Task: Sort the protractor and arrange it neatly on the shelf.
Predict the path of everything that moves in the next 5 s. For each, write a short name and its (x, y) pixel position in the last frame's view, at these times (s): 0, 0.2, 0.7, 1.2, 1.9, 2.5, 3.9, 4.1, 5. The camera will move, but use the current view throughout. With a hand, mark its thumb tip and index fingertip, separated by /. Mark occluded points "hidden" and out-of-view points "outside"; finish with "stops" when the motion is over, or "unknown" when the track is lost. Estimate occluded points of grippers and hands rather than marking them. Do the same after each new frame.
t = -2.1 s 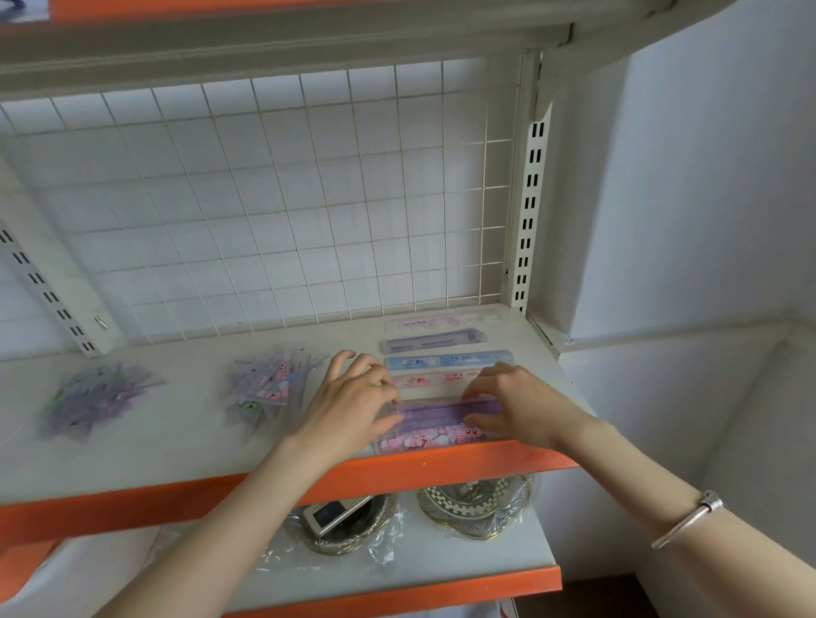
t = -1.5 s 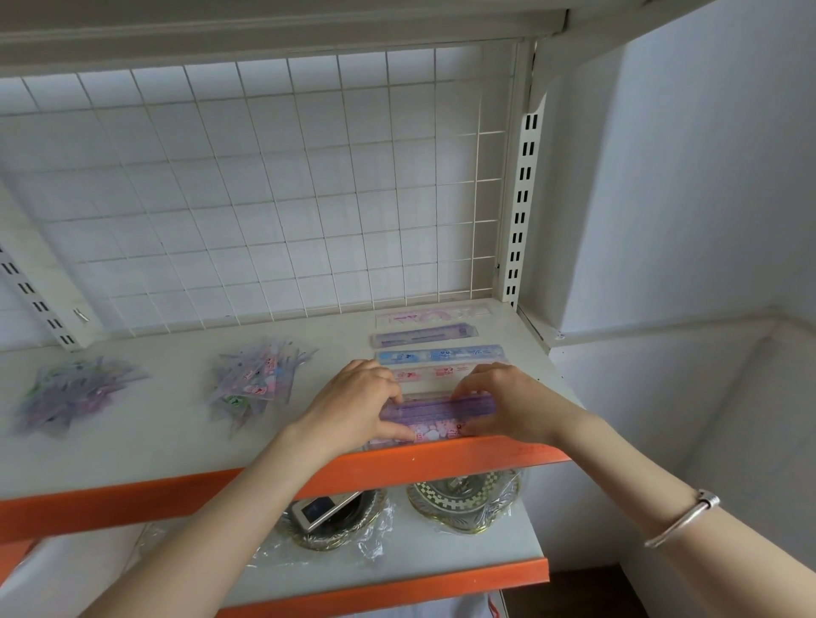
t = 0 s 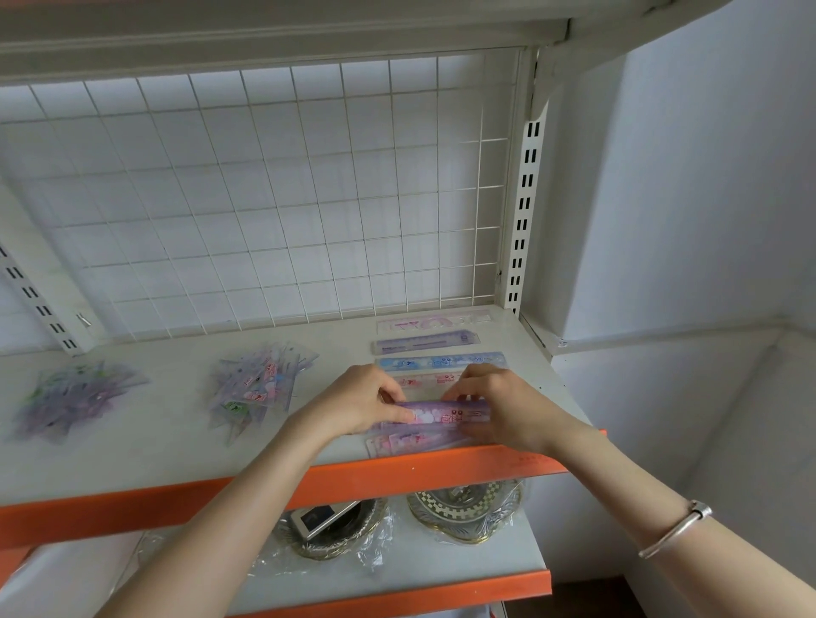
pink cartoon ruler: hidden hidden hidden hidden hidden (389, 312) (399, 315) (393, 317) (426, 314)
pink and white patterned ruler: (436, 415) (440, 412) (441, 408) (443, 385) (403, 345) (388, 330) (367, 340) (365, 338) (332, 335)
clear lilac ruler: hidden hidden hidden hidden hidden hidden (389, 331) (387, 332) (356, 317)
left hand: (416, 417)/(410, 408) (425, 428)/(420, 395) (424, 422)/(431, 388) (421, 396)/(427, 361) (404, 354)/(404, 347) (403, 330)/(399, 334) (384, 333)/(384, 333) (382, 334)/(384, 335) (345, 324)/(343, 327)
right hand: (460, 428)/(440, 398) (464, 416)/(444, 392) (463, 418)/(446, 392) (466, 400)/(449, 373) (425, 371)/(422, 344) (420, 355)/(426, 339) (437, 347)/(436, 334) (438, 347)/(431, 336) (446, 337)/(454, 325)

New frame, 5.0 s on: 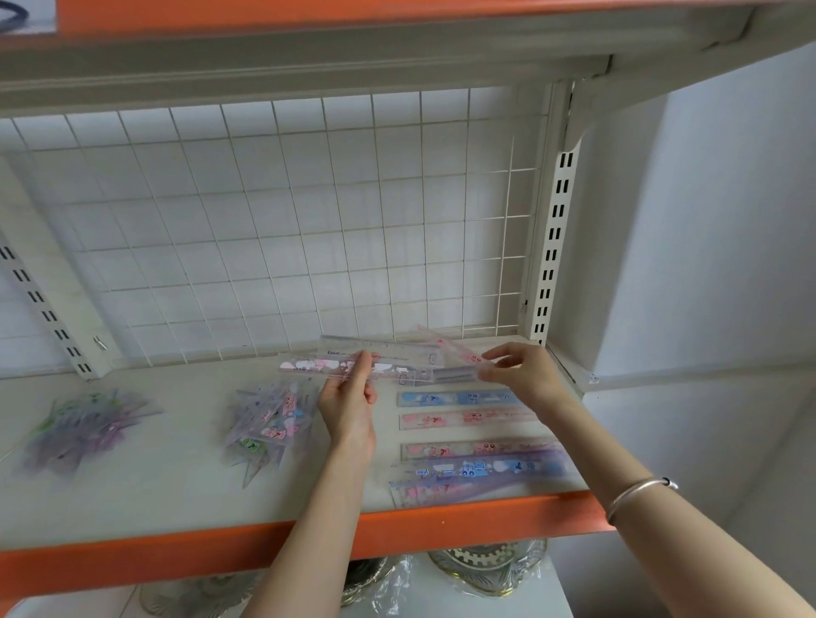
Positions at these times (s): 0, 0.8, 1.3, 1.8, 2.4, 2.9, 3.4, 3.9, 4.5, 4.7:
pink cartoon ruler: (456, 350) (463, 422) stops
pink and white patterned ruler: (354, 368) (373, 372) (376, 374) (386, 371) (389, 373) (389, 367) (379, 367) (362, 366) (366, 366) (373, 364)
clear lilac ruler: (380, 350) (417, 361) (408, 361) (420, 365) (431, 364) (432, 364) (464, 347) (456, 372) (449, 373) (457, 377)
left hand: (369, 357)/(367, 360) (389, 363)/(387, 362) (395, 365)/(393, 365) (409, 369)/(407, 372) (409, 369)/(411, 369) (405, 368)/(406, 361) (382, 372)/(372, 370) (364, 367)/(354, 364) (370, 368)/(354, 362) (379, 367)/(364, 362)
right hand: (474, 373)/(482, 360) (482, 427)/(475, 410) (453, 381)/(431, 359) (440, 384)/(433, 350) (449, 377)/(437, 344) (444, 379)/(437, 348) (476, 365)/(474, 338) (481, 371)/(465, 352) (471, 370)/(453, 358) (420, 357)/(419, 351)

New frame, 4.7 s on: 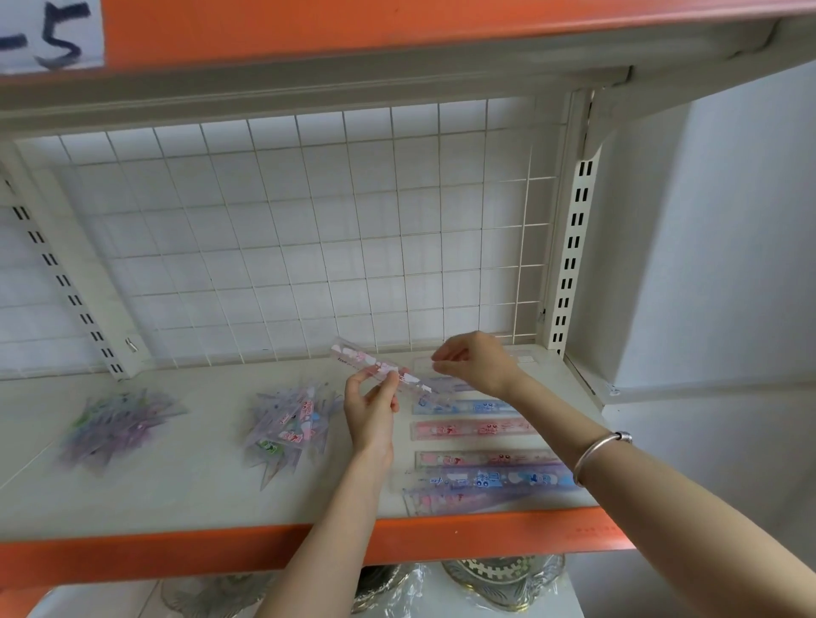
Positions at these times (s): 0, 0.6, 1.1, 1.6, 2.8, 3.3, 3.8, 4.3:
pink and white patterned ruler: (389, 371) (396, 359) (402, 365) (442, 366) (485, 431) stops
clear lilac ruler: hidden (390, 377) (392, 384) (372, 378) (410, 378) (420, 377) (433, 377) (465, 370)
left hand: (394, 373)/(380, 368) (406, 372)/(400, 361) (406, 373)/(406, 371) (380, 379)/(380, 375) (410, 379)/(408, 379) (420, 379)/(423, 378) (422, 378)/(428, 379) (393, 375)/(392, 377)
right hand: (435, 365)/(435, 359) (430, 378)/(418, 379) (424, 374)/(415, 353) (464, 372)/(457, 353) (485, 414)/(480, 397) (452, 389)/(441, 363) (460, 384)/(450, 357) (493, 375)/(483, 354)

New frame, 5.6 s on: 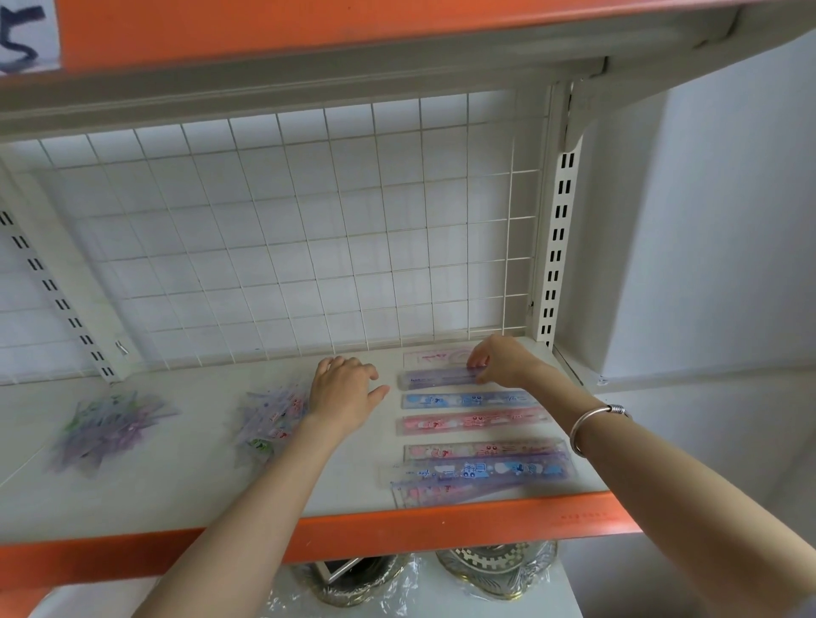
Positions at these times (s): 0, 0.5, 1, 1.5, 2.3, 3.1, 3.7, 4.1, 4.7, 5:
blue cartoon ruler: (485, 469) (485, 469) (485, 469) (464, 485) (460, 432) (462, 419) (489, 368) (501, 358) (482, 377) (479, 383)
bunch of translucent purple rulers: (481, 480) (481, 480) (481, 480) (459, 493) (458, 437) (455, 428) (426, 409) (407, 374) (400, 362) (396, 360)
left hand: (387, 378)/(376, 368) (402, 393)/(398, 381) (444, 455)/(432, 438) (450, 489)/(442, 463) (437, 443)/(437, 408) (433, 442)/(436, 403) (389, 430)/(392, 401) (383, 399)/(376, 373) (383, 388)/(379, 361) (385, 383)/(381, 355)
right hand: (477, 380)/(468, 365) (471, 390)/(464, 377) (473, 479)/(462, 450) (472, 487)/(460, 461) (475, 449)/(460, 417) (475, 426)/(479, 417) (512, 380)/(502, 372) (498, 377)/(505, 375) (474, 390)/(473, 395) (473, 392)/(470, 395)

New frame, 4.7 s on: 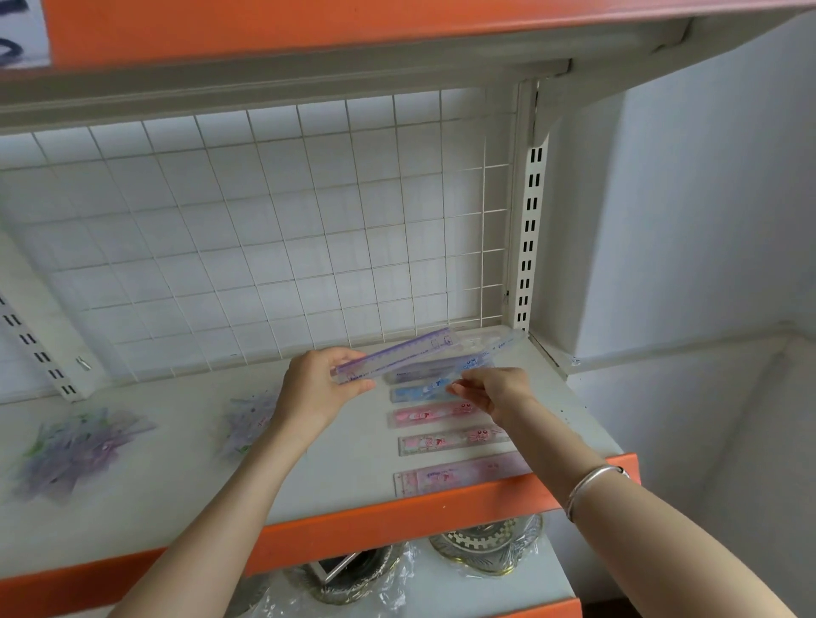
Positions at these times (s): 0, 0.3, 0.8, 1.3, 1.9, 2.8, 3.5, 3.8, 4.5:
blue cartoon ruler: (468, 366) (465, 372) (451, 391) stops
bunch of translucent purple rulers: (393, 356) (396, 353) (395, 353) (413, 354) (430, 351) (435, 350) (427, 342) (421, 335) (427, 341)
left hand: (374, 384)/(368, 357) (375, 379)/(369, 351) (370, 375)/(367, 348) (382, 375)/(379, 348) (401, 375)/(403, 344) (396, 364)/(395, 343) (384, 345)/(384, 332) (376, 344)/(375, 331) (370, 338)/(371, 331)
right hand: (461, 379)/(460, 383) (460, 381)/(457, 384) (444, 388)/(446, 389) (476, 356)/(473, 348) (477, 348)/(484, 333) (492, 344)/(497, 341) (488, 344)/(490, 340) (479, 350)/(479, 338) (462, 363)/(463, 341)

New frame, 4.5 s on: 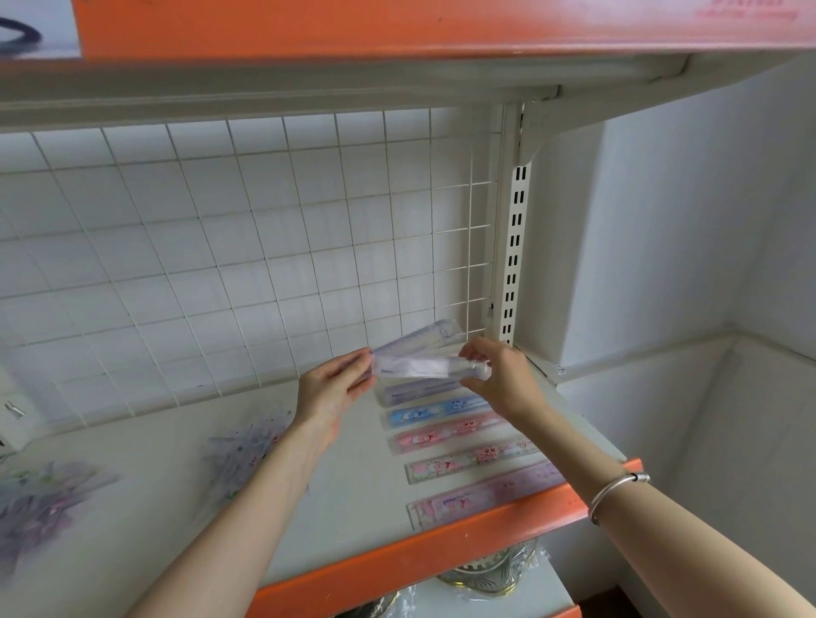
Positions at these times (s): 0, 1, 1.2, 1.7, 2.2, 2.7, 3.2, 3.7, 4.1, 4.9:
bunch of translucent purple rulers: (427, 359) (427, 359) (430, 363) (434, 353) (416, 345) (435, 335) (419, 327) (403, 341) stops
left hand: (369, 360)/(368, 353) (370, 360)/(376, 359) (373, 364)/(372, 361) (366, 360)/(367, 359) (395, 356)/(391, 345) (382, 333)/(392, 320) (390, 356)/(399, 331) (399, 358)/(385, 328) (399, 357)/(365, 322) (416, 351)/(415, 337)
right hand: (463, 380)/(462, 358) (464, 375)/(465, 356) (461, 380)/(457, 353) (461, 378)/(460, 359) (442, 379)/(440, 362) (460, 365)/(463, 348) (442, 356)/(442, 354) (420, 378)/(425, 366) (427, 384)/(428, 383) (425, 385)/(422, 382)

